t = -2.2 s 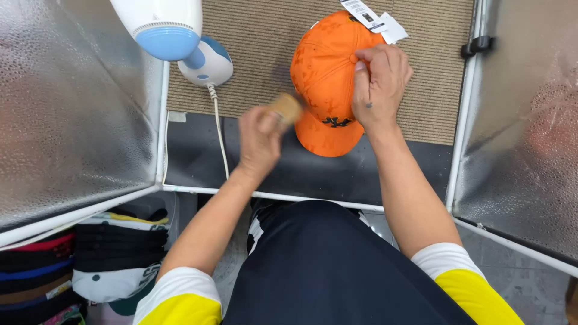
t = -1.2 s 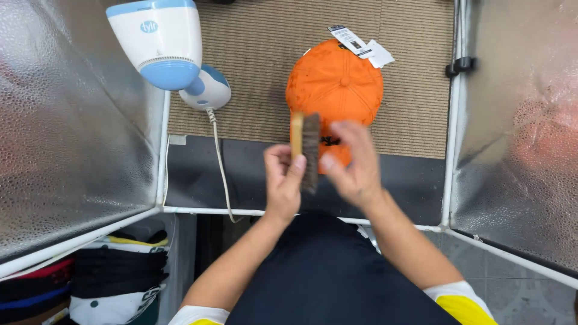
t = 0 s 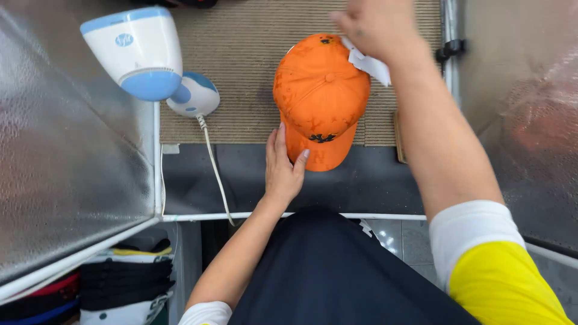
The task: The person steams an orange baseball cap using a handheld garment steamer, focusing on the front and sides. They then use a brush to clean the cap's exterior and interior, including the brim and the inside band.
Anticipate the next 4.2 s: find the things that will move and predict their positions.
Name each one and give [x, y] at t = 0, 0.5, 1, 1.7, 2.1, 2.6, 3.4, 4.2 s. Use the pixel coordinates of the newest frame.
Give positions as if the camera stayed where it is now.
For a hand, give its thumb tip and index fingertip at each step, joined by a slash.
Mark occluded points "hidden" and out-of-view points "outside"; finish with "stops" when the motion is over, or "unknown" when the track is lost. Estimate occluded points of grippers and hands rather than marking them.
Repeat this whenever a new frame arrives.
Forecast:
orange baseball cap: [322, 99] [320, 99] [321, 93] [324, 83] [322, 80] [323, 84] [316, 85] [316, 65]
white and blue handheld garment steamer: [161, 78] [161, 78] [161, 78] [161, 78] [161, 78] [161, 78] [161, 78] [174, 55]
left hand: [306, 151]/[280, 124] [300, 147]/[283, 132] [300, 149]/[291, 140] [300, 150]/[291, 143] [298, 152]/[290, 144] [294, 152]/[290, 145] [291, 148]/[290, 146] [192, 58]/[170, 47]
right hand: [340, 10]/[364, 30] [353, 66]/[353, 35] [384, 46]/[398, 43] [346, 50]/[326, 36] [357, 53]/[350, 32] [326, 36]/[324, 41] [342, 45]/[334, 33] [337, 79]/[346, 63]

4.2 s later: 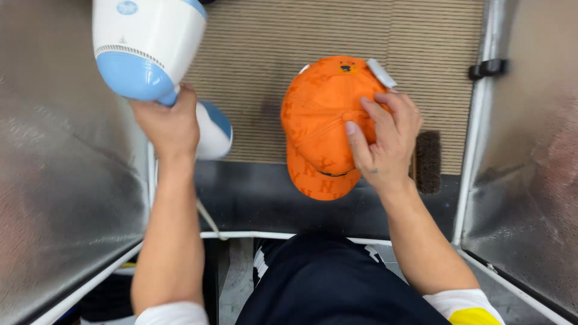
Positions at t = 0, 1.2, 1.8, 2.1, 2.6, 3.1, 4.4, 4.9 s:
orange baseball cap: [330, 126] [330, 138] [329, 136] [327, 137] [328, 134] [325, 140] [333, 122] [334, 122]
white and blue handheld garment steamer: [163, 81] [286, 42] [260, 38] [261, 34] [242, 44] [287, 39] [241, 165] [245, 166]
left hand: [184, 82]/[157, 71] [314, 46]/[315, 52] [295, 48]/[298, 46] [283, 51]/[293, 59] [284, 50]/[286, 53] [321, 42]/[332, 46] [259, 162]/[255, 164] [263, 161]/[259, 163]
right hand: [352, 122]/[364, 102] [331, 127]/[379, 73] [328, 128]/[375, 77] [326, 128]/[386, 72] [329, 127]/[387, 72] [327, 128]/[381, 69] [340, 123]/[390, 67] [342, 122]/[391, 68]

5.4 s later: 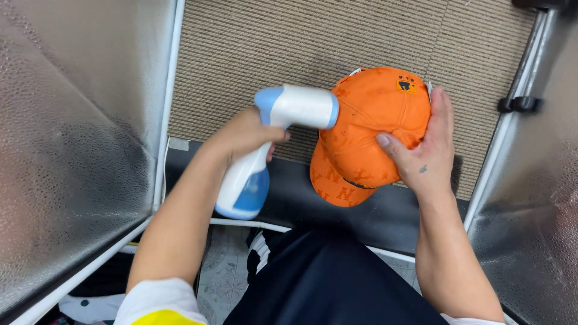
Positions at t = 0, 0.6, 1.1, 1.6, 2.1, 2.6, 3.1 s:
orange baseball cap: [368, 134] [368, 134] [366, 134] [362, 147] [363, 150] [366, 163] [371, 139]
white and blue handheld garment steamer: [266, 140] [278, 85] [311, 41] [321, 34] [280, 50] [351, 34] [243, 87]
left hand: [285, 139]/[282, 134] [298, 92]/[294, 83] [308, 58]/[302, 56] [356, 41]/[371, 38] [334, 56]/[333, 57] [347, 77]/[359, 80] [291, 83]/[296, 77]
right hand: [381, 136]/[440, 90] [380, 138]/[438, 90] [376, 141]/[434, 90] [377, 141]/[436, 87] [367, 146]/[437, 89] [369, 140]/[416, 90] [386, 136]/[438, 91]

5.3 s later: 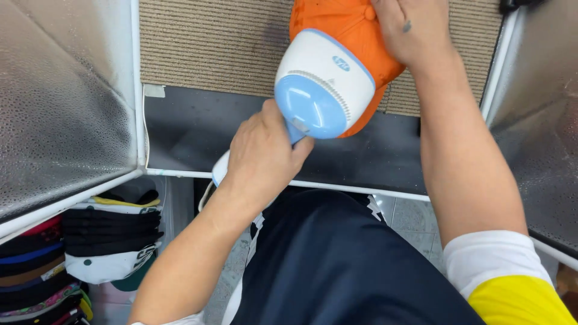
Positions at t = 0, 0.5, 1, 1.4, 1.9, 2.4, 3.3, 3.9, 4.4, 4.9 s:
orange baseball cap: hidden hidden hidden [342, 44] [341, 42] [356, 26] [337, 44] [345, 27] stops
white and blue handheld garment steamer: [303, 108] [309, 93] [294, 133] [270, 109] [248, 77] [271, 123] [425, 141] [401, 142] [398, 142] [395, 134]
left hand: [308, 135]/[278, 124] [307, 121]/[288, 97] [304, 145]/[299, 138] [279, 105]/[281, 112] [261, 72]/[257, 72] [287, 149]/[270, 117] [284, 82]/[283, 75] outside outside outside

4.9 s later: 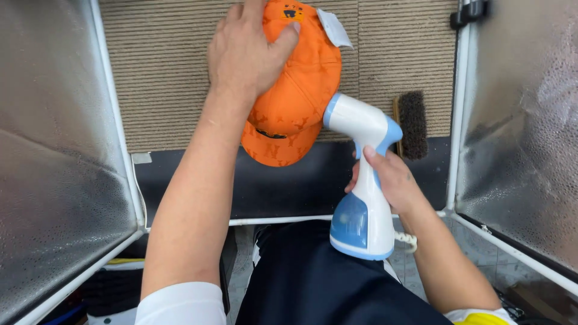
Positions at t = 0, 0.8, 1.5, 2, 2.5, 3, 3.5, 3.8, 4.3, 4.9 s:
orange baseball cap: [294, 86] [288, 86] [292, 95] [285, 97] [295, 101] [294, 102] [292, 99] [295, 96] [279, 113] [271, 111]
white and blue handheld garment steamer: [366, 167] [387, 126] [389, 155] [372, 161] [383, 161] [388, 166] [382, 164] [387, 100] [391, 163] [367, 145]
left hand: [290, 27]/outside [289, 30]/outside [321, 20]/outside [297, 47]/[302, 36] [289, 72]/[293, 72] [285, 71]/[289, 74] [284, 64]/[287, 72] [285, 66]/[288, 73] [311, 42]/[306, 42] [316, 57]/[303, 32]
right hand: [366, 145]/[356, 157] [370, 127]/[401, 116] [376, 141]/[382, 146] [364, 140]/[358, 164] [378, 139]/[371, 159] [379, 138]/[363, 150] [376, 138]/[356, 152] [382, 75]/[363, 95] [380, 153]/[378, 172] [349, 167]/[386, 144]

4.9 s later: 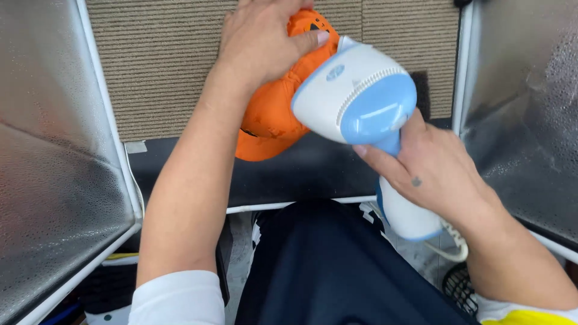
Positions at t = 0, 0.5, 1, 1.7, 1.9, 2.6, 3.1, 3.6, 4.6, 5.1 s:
orange baseball cap: [276, 95] [281, 95] [280, 90] [278, 82] [278, 77] [284, 60] [268, 60] [285, 64] [302, 63] hidden
white and blue handheld garment steamer: [379, 126] [376, 141] [374, 141] [384, 150] [376, 148] [363, 130] [351, 110] [369, 136] [230, 127] [231, 118]
right hand: [362, 149]/[397, 125] [358, 162]/[398, 143] [357, 162]/[399, 141] [377, 150]/[374, 164] [370, 133]/[361, 140] [350, 145]/[376, 129] [335, 135]/[375, 111] [352, 146]/[382, 137] [299, 155]/[275, 142] unknown

